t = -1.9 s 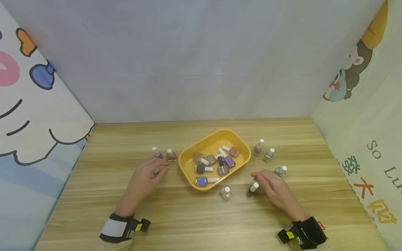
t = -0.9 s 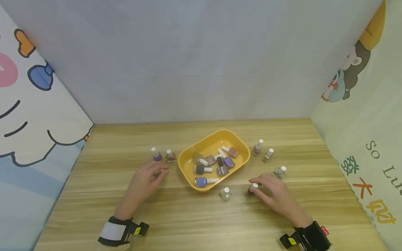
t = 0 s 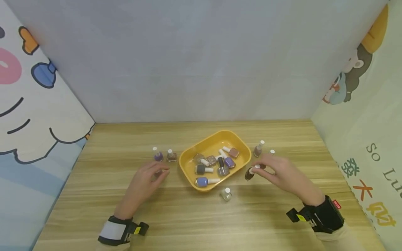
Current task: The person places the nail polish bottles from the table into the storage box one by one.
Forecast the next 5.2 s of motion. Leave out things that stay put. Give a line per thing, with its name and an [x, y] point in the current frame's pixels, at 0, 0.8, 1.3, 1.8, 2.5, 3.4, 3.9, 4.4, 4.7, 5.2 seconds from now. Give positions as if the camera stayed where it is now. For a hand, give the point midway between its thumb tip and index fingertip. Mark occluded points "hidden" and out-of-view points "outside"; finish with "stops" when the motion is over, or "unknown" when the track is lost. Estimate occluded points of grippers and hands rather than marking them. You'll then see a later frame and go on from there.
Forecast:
dark brown nail polish bottle: [252, 172] [229, 148] [217, 148] [215, 149] stops
left hand: [169, 169] [169, 169] [169, 170] [168, 171] [169, 173] [171, 175] stops
right hand: [247, 168] [227, 143] [216, 142] [214, 143] [216, 146] [220, 151] [220, 152] [222, 152] [225, 152] [235, 157]

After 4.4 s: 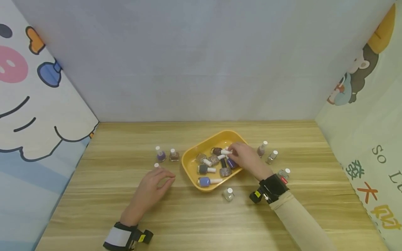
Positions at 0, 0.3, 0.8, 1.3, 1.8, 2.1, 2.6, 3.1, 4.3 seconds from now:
mauve nail polish bottle: [157, 166] [157, 166] [157, 166] [157, 166] [157, 166] [157, 166] [157, 166] [162, 171] [166, 168]
left hand: [174, 176] [174, 176] [174, 176] [174, 177] [172, 174] [167, 168] [160, 160] [160, 162] [163, 160]
right hand: [224, 152] [227, 152] [238, 157] [245, 163] [248, 165] [248, 168] [249, 169] stops

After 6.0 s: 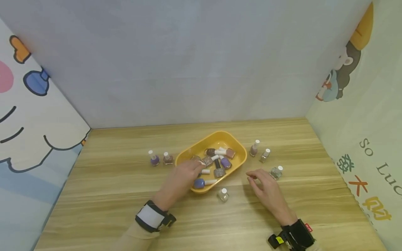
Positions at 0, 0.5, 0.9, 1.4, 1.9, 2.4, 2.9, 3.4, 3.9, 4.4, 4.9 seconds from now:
mauve nail polish bottle: hidden hidden hidden hidden hidden hidden [210, 177] [208, 178] [197, 177] stops
left hand: [198, 167] [202, 171] [204, 172] [206, 172] [209, 174] [209, 175] [209, 174] [205, 174] [201, 171] [183, 167] [169, 171]
right hand: [243, 174] [241, 174] [241, 174] [240, 175] [240, 175] [240, 175] [240, 175] [242, 173] [244, 170] [248, 168] [251, 166]

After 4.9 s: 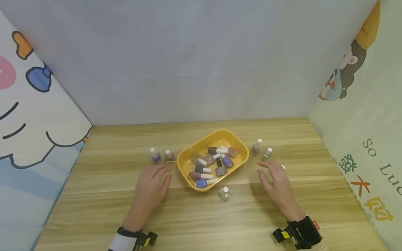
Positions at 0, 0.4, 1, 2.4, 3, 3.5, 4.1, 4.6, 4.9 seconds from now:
pale green glitter nail polish bottle: [283, 168] [283, 168] [283, 168] [277, 172] [274, 164] [262, 152] [241, 151] [239, 155] [236, 157]
right hand: [253, 165] [257, 163] [269, 161] [272, 164] [269, 159] [260, 148] [240, 146] [234, 150] [231, 151]

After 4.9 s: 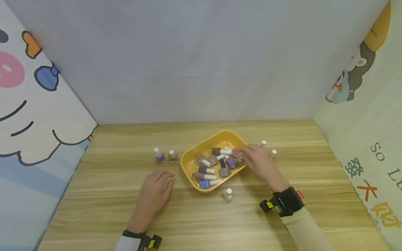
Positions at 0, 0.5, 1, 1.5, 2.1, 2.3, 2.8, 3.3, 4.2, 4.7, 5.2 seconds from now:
left hand: [174, 175] [174, 176] [175, 177] [176, 177] [178, 178] [178, 179] [179, 179] [182, 179] [188, 181] [204, 183] [220, 183]
right hand: [235, 153] [233, 152] [231, 150] [229, 149] [227, 149] [227, 150] [229, 147] [238, 148] [251, 157] stops

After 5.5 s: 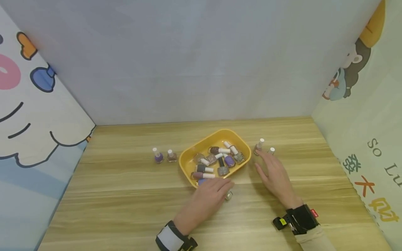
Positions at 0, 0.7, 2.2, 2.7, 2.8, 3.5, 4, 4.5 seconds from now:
clear glitter nail polish bottle: [228, 195] [229, 195] [210, 169] [207, 168] [206, 168] [210, 169] hidden hidden
left hand: [226, 184] [227, 186] [209, 162] [204, 161] [203, 162] [208, 162] [212, 161] [215, 162]

